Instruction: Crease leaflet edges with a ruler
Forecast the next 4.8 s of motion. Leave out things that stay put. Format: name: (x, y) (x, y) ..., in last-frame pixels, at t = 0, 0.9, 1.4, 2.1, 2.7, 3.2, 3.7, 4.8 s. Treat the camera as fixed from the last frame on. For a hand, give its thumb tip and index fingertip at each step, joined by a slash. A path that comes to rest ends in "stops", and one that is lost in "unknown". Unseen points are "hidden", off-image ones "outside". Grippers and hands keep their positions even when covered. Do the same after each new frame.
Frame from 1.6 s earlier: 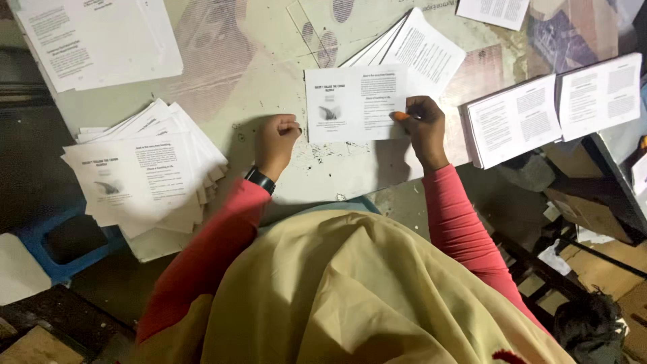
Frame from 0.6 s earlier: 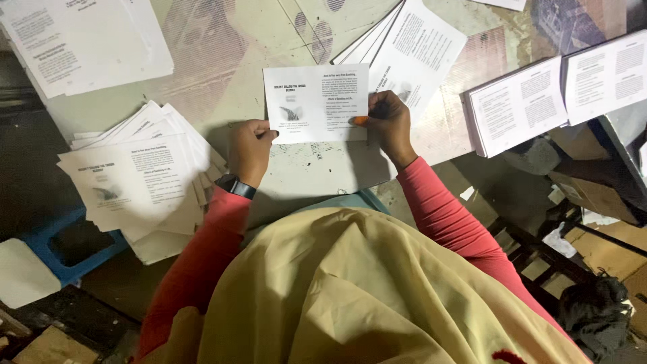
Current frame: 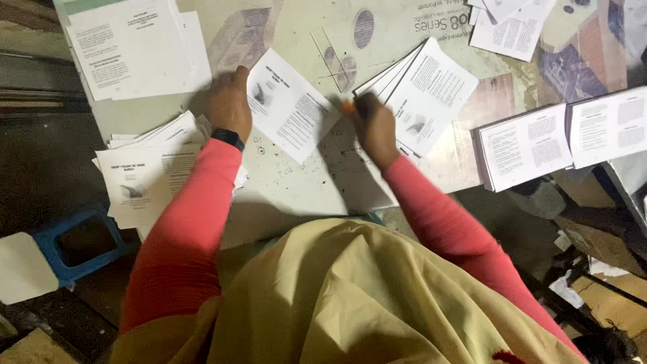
clear plastic ruler: (331, 63) (327, 78) (303, 109) (334, 97) (326, 80) stops
printed white leaflet: (287, 105) (270, 111) (270, 114) (263, 106) (160, 174) stops
printed white leaflet: (429, 98) (429, 98) (429, 98) (429, 98) (429, 98) (415, 113) (421, 115) (326, 134)
left hand: (237, 87)/(243, 77) (213, 91)/(240, 64) (218, 85)/(242, 68) (221, 118)/(235, 62) unknown
right hand: (356, 111)/(353, 108) (321, 56)/(320, 58) (276, 93)/(276, 95) (313, 83)/(328, 71) (456, 93)/(472, 78) (464, 101)/(469, 101) (455, 119)/(466, 112) (345, 183)/(351, 164)

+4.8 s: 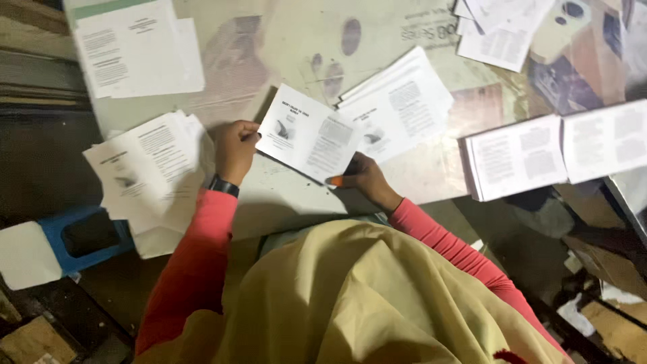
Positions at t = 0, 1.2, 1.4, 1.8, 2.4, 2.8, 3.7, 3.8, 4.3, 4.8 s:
clear plastic ruler: (309, 79) (309, 79) (309, 79) (309, 79) (309, 79) (309, 79) (309, 79) (309, 79) (323, 106) (326, 101)
printed white leaflet: (308, 134) (280, 135) (280, 134) (281, 130) (276, 123) (273, 122) (273, 123) (273, 123) (279, 114) (279, 113)
left hand: (256, 134)/(258, 128) (235, 115)/(247, 107) (238, 111)/(247, 106) (245, 105)/(243, 97) (244, 112)/(239, 105) (258, 136)/(238, 111) (246, 131)/(251, 102) (248, 131)/(251, 102) (263, 132)/(254, 105) (274, 140)/(253, 104)
right hand: (323, 182)/(331, 164) (262, 112)/(256, 86) (260, 112)/(253, 89) (237, 112)/(239, 98) (240, 93)/(241, 79) (245, 92)/(241, 84) (242, 91)/(238, 86) (242, 90)/(239, 87) (306, 64)/(313, 63) (312, 70)/(317, 66)

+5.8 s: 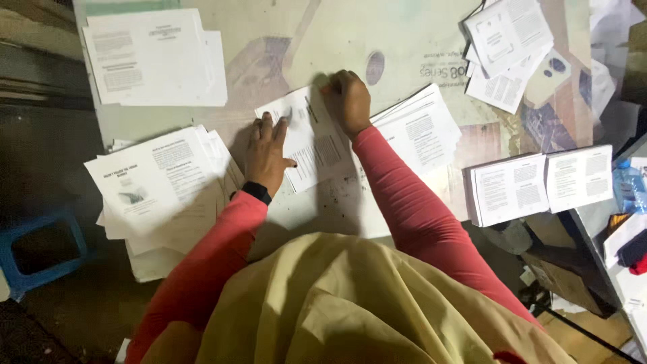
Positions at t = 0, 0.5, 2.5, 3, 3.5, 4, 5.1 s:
clear plastic ruler: (334, 123) (310, 148) (334, 153) (328, 111) (332, 138) (347, 110) (359, 95)
printed white leaflet: (301, 139) (304, 139) (294, 139) (302, 141) (304, 140) (305, 138) (152, 191)
printed white leaflet: (409, 140) (409, 140) (409, 140) (409, 140) (409, 140) (409, 140) (426, 143)
left hand: (293, 161)/(281, 120) (301, 169)/(289, 120) (293, 162)/(285, 119) (294, 169)/(286, 119) (298, 164)/(289, 123) (291, 132)/(284, 118) (117, 194)/(112, 183)
right hand: (325, 90)/(333, 87) (300, 124)/(307, 121) (329, 145)/(330, 145) (325, 68)/(318, 76) (323, 110)/(323, 114) (341, 67)/(341, 66) (452, 137)/(466, 124)

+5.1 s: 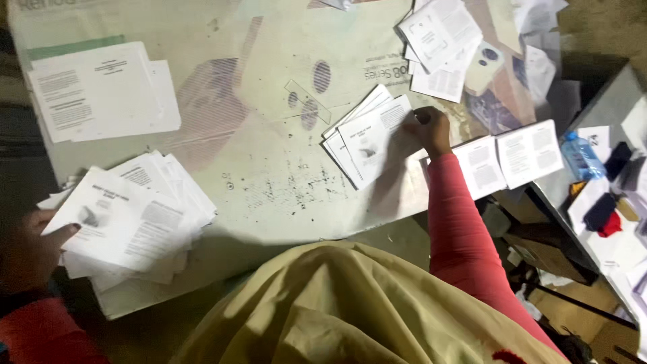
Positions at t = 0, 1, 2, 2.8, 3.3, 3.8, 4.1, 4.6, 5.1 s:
printed white leaflet: (379, 136) (263, 142) (261, 140) (260, 137) (263, 140) (258, 152) stops
left hand: (75, 227)/(68, 218) (222, 153)/(215, 146) (215, 148)/(218, 138) (217, 147)/(214, 129) (216, 137)/(217, 137) (229, 140)/(210, 122) (251, 177)/(241, 163) (266, 175)/(244, 156) (266, 177)/(242, 154)
right hand: (404, 129)/(414, 115) (288, 151)/(304, 137) (290, 159)/(305, 144) (286, 158)/(303, 143) (286, 163)/(309, 144) (222, 137)/(218, 120) (223, 136)/(224, 121) (225, 130)/(222, 116) (226, 127)/(222, 117)

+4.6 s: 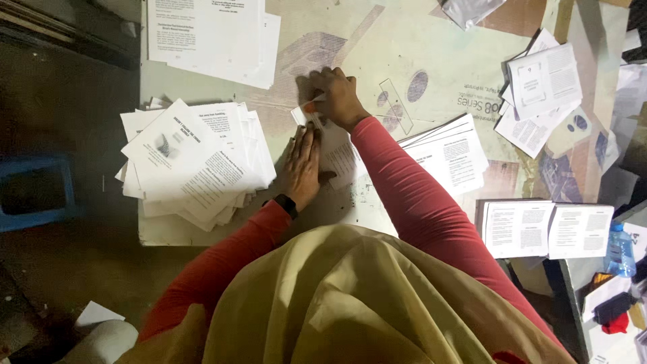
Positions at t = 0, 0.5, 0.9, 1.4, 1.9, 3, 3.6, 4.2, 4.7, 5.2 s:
clear plastic ruler: (396, 106) (396, 106) (396, 106) (396, 106) (396, 106) (375, 136) (362, 145) (365, 111) (379, 150) (381, 147)
left hand: (331, 164)/(318, 137) (329, 165)/(316, 135) (330, 171)/(316, 139) (330, 169)/(316, 137) (324, 164)/(316, 134) (338, 173)/(343, 117) (338, 173)/(343, 116) (331, 158)/(342, 118) (338, 173)/(345, 114) (337, 174)/(345, 113)
right hand: (310, 106)/(314, 92) (312, 104)/(313, 93) (306, 107)/(315, 94) (312, 104)/(314, 96) (302, 110)/(315, 95) (382, 104)/(387, 102) (363, 111)/(366, 111) (362, 73)/(362, 75) (378, 140)/(377, 138) (387, 153)/(386, 152)

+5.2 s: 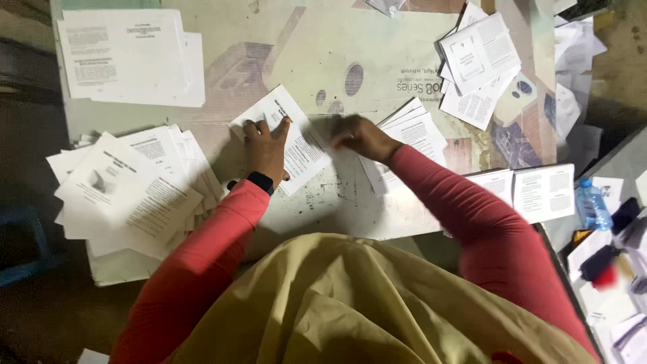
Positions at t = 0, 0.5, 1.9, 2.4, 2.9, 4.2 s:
clear plastic ruler: (326, 147) (298, 106) hidden (331, 103) stops
printed white leaflet: (280, 140) (282, 143) (122, 186) stops
printed white leaflet: (404, 150) (404, 150) (396, 140) (314, 139) (313, 136) (296, 134)
left hand: (290, 180)/(285, 120) (283, 172)/(279, 123) (144, 190)/(132, 178) (263, 161)/(264, 158) (261, 157)/(263, 155) (246, 131)/(243, 128)
right hand: (332, 152)/(331, 151) (289, 68)/(288, 71) (425, 152)/(429, 150) (338, 151)/(346, 153) (334, 150)/(341, 152) (277, 142)/(273, 126)

